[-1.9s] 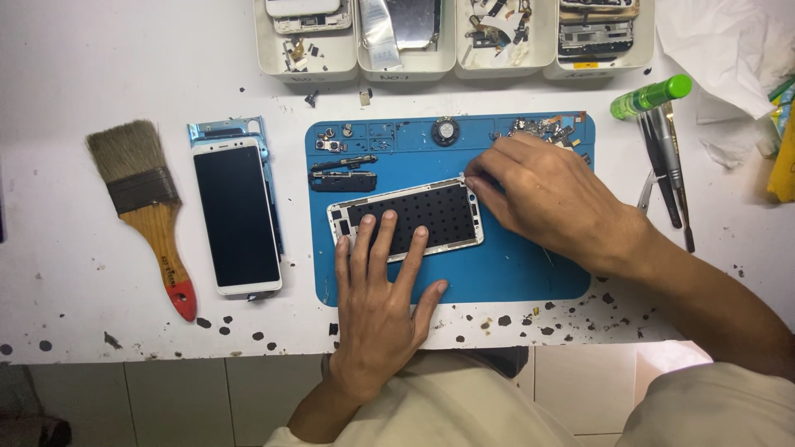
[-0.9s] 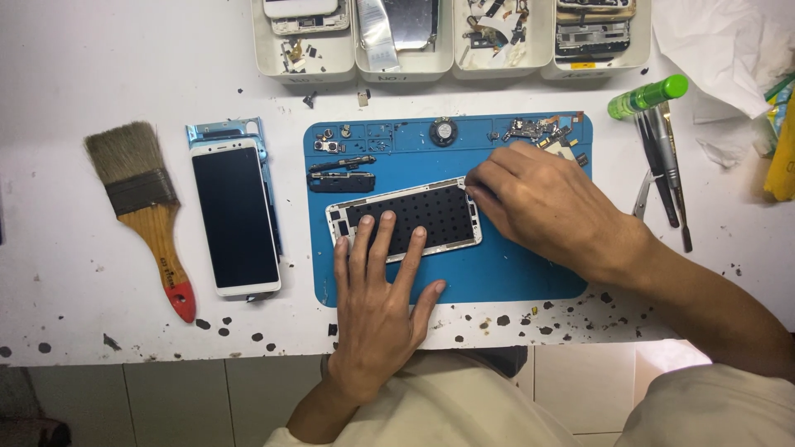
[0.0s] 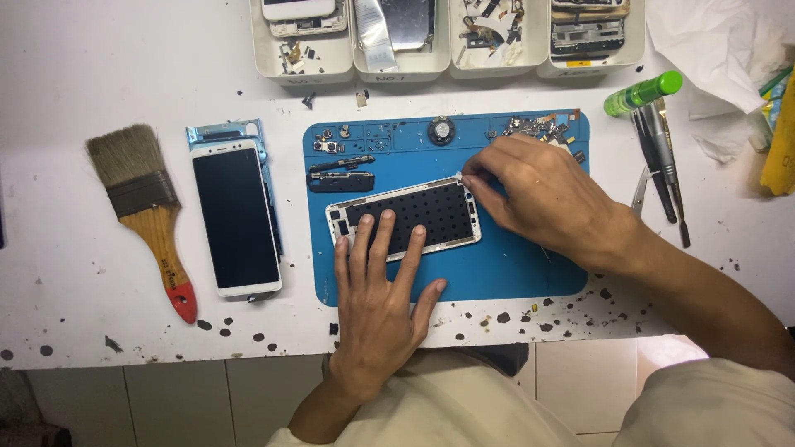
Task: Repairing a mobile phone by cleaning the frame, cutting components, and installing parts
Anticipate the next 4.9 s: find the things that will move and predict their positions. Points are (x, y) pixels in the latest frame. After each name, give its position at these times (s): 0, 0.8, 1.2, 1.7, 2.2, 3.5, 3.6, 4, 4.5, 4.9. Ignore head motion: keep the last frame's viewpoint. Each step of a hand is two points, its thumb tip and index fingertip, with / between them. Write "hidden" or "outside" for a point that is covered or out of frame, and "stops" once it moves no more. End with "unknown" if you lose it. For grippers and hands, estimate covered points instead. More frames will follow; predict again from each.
black tweezers: (653, 165) (653, 165) (653, 165) (653, 165) (671, 159) (577, 226) (565, 218) (553, 196) (543, 202) (534, 217)
left hand: (443, 281)/(422, 227) (443, 283)/(421, 228) (423, 273)/(411, 226) (358, 270)/(346, 259) (366, 272)/(357, 262) (448, 261)/(444, 206) (450, 257)/(450, 199) (449, 249)/(446, 203) stops
right hand: (468, 183)/(472, 171) (511, 179)/(491, 133) (651, 169)/(663, 155) (697, 226)/(714, 201) (669, 198)/(676, 182) (507, 221)/(500, 205) (502, 215)/(496, 204) (499, 205)/(491, 193) (495, 208)/(489, 194) (488, 214)/(486, 196)

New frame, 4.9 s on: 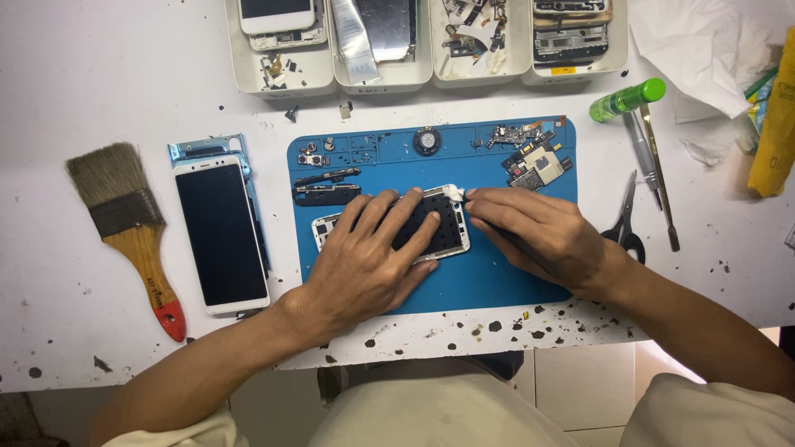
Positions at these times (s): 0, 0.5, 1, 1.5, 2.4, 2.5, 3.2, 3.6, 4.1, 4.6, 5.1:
black tweezers: (514, 240) (507, 247) (507, 244) (514, 225) (510, 241) (510, 243) (502, 249) (493, 258) stops

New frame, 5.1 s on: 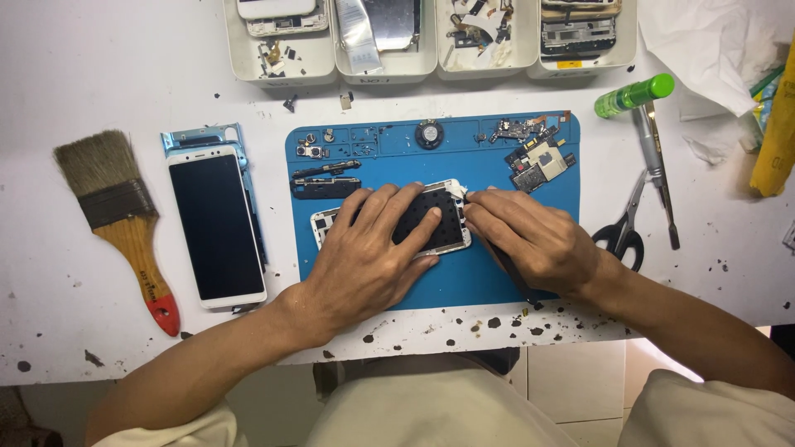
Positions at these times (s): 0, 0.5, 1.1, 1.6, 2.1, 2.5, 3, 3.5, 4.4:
black tweezers: (502, 257) (502, 255) (501, 253) (509, 245) (514, 241) (515, 240) (520, 230) (519, 227) (521, 217)
right hand: (474, 223)/(468, 210) (474, 223)/(469, 209) (475, 218)/(466, 205) (476, 219)/(466, 203) (480, 222)/(472, 206) (483, 223)/(472, 205) (485, 215)/(475, 201) (482, 216)/(472, 195) (478, 207)/(471, 190)

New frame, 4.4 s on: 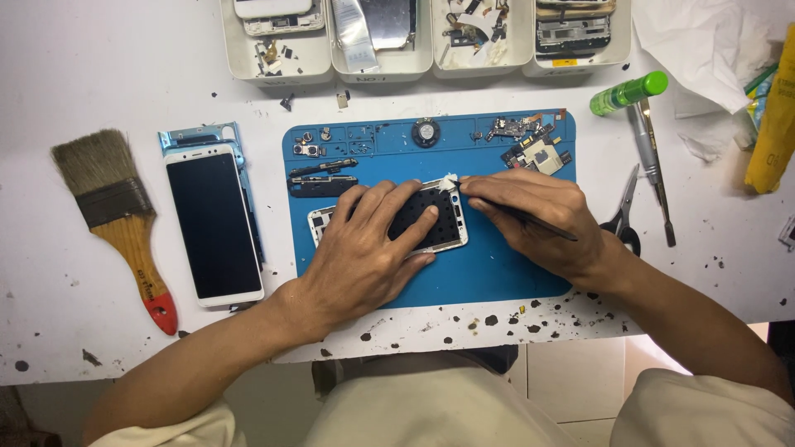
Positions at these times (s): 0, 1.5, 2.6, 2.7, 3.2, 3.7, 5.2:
black tweezers: (517, 214) (509, 242) (532, 200) (530, 199) (530, 204) (530, 204) (502, 253)
right hand: (475, 204)/(467, 187) (474, 225)/(468, 207) (483, 197)/(477, 183) (481, 197)/(475, 181) (480, 199)/(475, 185) (484, 200)/(476, 186) (478, 225)/(468, 213)

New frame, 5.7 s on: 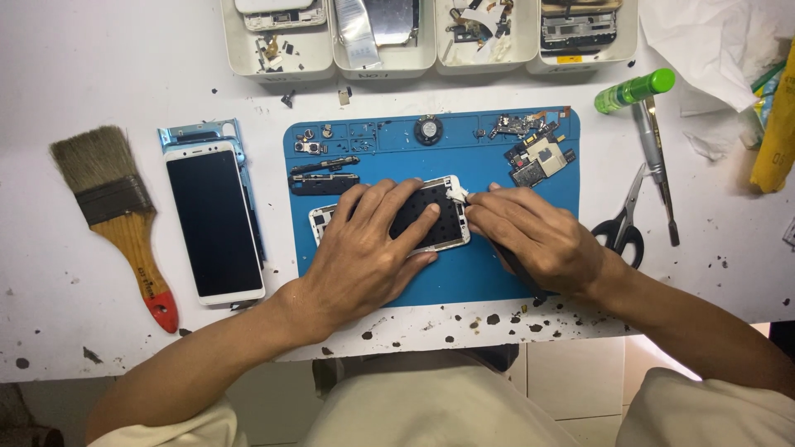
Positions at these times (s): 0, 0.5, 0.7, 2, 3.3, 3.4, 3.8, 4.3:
black tweezers: (504, 253) (502, 259) (501, 264) (495, 261) (512, 249) (510, 247) (510, 240) (529, 198)
right hand: (482, 227)/(471, 212) (479, 227)/(468, 212) (480, 226)/(469, 217) (475, 222)/(465, 210) (480, 224)/(474, 212) (479, 221)/(473, 209) (475, 215)/(472, 201) (482, 196)/(474, 179)

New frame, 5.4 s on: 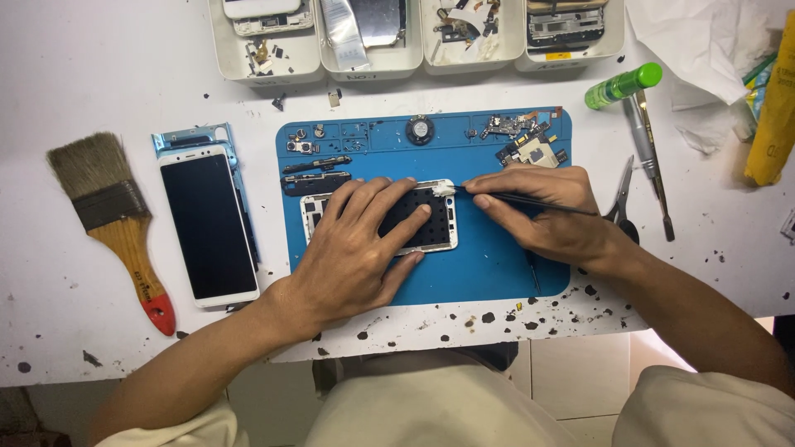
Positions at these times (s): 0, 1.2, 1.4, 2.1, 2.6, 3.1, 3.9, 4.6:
left hand: (422, 256)/(425, 210) (424, 257)/(442, 194) (425, 254)/(447, 190) (424, 252)/(447, 195) (426, 252)/(442, 204) (423, 252)/(440, 212) stops

